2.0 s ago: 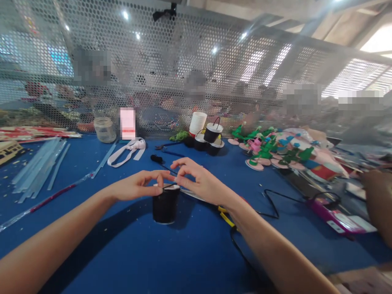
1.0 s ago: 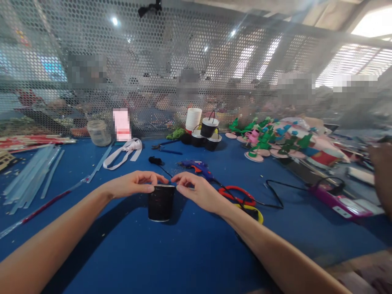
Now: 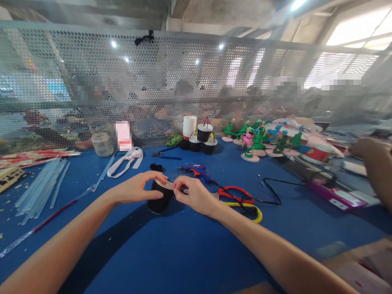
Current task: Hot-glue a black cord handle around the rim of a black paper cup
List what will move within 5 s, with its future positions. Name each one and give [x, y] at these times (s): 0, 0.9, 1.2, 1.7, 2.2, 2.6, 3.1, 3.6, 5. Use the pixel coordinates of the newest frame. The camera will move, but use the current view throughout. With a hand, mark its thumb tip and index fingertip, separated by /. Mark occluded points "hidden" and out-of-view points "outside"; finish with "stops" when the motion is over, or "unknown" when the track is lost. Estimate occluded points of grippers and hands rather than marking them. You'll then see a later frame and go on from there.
black paper cup with cord handle: [160, 198] [168, 199] [170, 199] [169, 198] [171, 197] [170, 192] [169, 188] stops
blue hot glue gun: [198, 171] [198, 171] [198, 171] [198, 171] [198, 171] [198, 171] [197, 168] [197, 177] [195, 185]
left hand: [162, 195]/[167, 182] [171, 193]/[171, 190] [172, 191]/[172, 193] [175, 189]/[173, 192] [171, 185]/[168, 189] [166, 180]/[163, 183] [164, 181]/[162, 185] [161, 179]/[160, 181] [165, 181]/[162, 183]
right hand: [177, 191]/[180, 194] [181, 189]/[181, 192] [183, 189]/[183, 192] [182, 189]/[183, 193] [168, 163]/[171, 168] [188, 145]/[182, 149] [200, 173]/[201, 173] [191, 187]/[191, 188] [185, 194]/[185, 196]

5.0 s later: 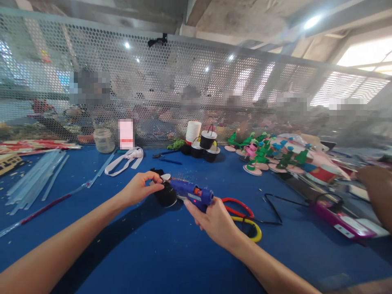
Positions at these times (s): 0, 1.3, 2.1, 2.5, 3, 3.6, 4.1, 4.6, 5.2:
blue hot glue gun: [194, 194] hidden [196, 193] [197, 191] [198, 191] [195, 195] [190, 197] [194, 194] [197, 185]

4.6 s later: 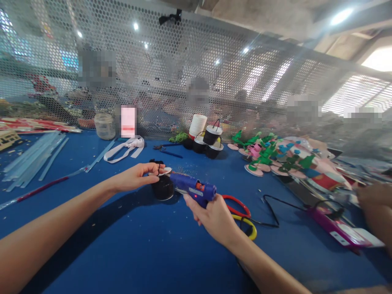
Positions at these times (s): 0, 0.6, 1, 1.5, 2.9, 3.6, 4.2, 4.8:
blue hot glue gun: [194, 188] [199, 179] [199, 179] [198, 182] hidden [199, 171] stops
right hand: [185, 195]/[189, 205] [189, 186]/[194, 200] [189, 187]/[193, 201] [187, 189]/[192, 201] [182, 160]/[187, 172] [178, 174]/[180, 181] [177, 174]/[182, 177] [176, 174]/[181, 177]

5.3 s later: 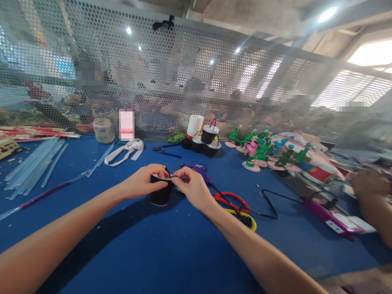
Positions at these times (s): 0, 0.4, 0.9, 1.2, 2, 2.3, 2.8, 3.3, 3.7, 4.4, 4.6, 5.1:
black paper cup with cord handle: [161, 190] [165, 193] [165, 193] [164, 193] [166, 189] [167, 187] [169, 192] [170, 191] [169, 192] [173, 195] [173, 195] [175, 191]
left hand: [167, 184]/[163, 184] [167, 183]/[162, 184] [169, 183]/[165, 184] [167, 183]/[164, 185] [167, 181]/[162, 181] [167, 181]/[162, 182] [170, 185]/[166, 185] [164, 180]/[165, 173] [165, 178]/[163, 178] [158, 163]/[157, 175] [146, 170]/[142, 176] [172, 206]/[173, 203]
right hand: [173, 177]/[177, 180] [176, 176]/[180, 180] [175, 178]/[176, 181] [175, 179]/[177, 182] [194, 164]/[194, 166] [204, 173]/[203, 173] [167, 174]/[168, 182] [172, 177]/[172, 182] [170, 179]/[170, 179] [178, 182]/[175, 181] [188, 173]/[185, 180] [197, 174]/[203, 177]

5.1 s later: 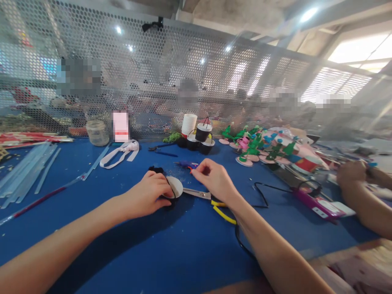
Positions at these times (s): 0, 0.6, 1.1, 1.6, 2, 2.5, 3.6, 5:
black paper cup with cord handle: [171, 189] [166, 186] [166, 181] stops
blue hot glue gun: [192, 167] [194, 165] [198, 167] [189, 178] [190, 178] [190, 180] [194, 176] [192, 179]
left hand: [170, 204]/[171, 201] [163, 184]/[160, 188] [162, 180]/[158, 186] [163, 180]/[161, 185] [163, 181]/[161, 185] [163, 181]/[161, 186] [159, 182]/[155, 186] [160, 181]/[157, 186]
right hand: [192, 171]/[198, 174] [197, 174]/[199, 169] [191, 178]/[191, 178] [184, 188]/[187, 193] [185, 188]/[189, 193] [185, 188]/[188, 194] [187, 184]/[194, 194] [185, 187]/[190, 195]

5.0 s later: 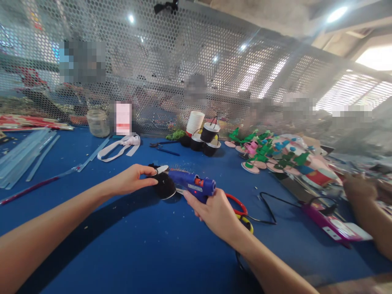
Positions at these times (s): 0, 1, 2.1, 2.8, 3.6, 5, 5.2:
black paper cup with cord handle: [164, 183] [164, 183] [163, 184] [164, 210] [162, 208] stops
blue hot glue gun: [194, 185] [197, 179] [197, 167] [202, 171] stops
left hand: [158, 181]/[154, 186] [157, 182]/[153, 185] [156, 192]/[157, 195] [159, 206]/[159, 210] [159, 198]/[158, 200] [165, 204]/[168, 197] [169, 197]/[166, 198]
right hand: [184, 191]/[190, 201] [188, 185]/[193, 198] [196, 168]/[197, 178] [171, 190]/[167, 194] [185, 189]/[184, 196] [177, 196]/[173, 197] [174, 197]/[169, 196]

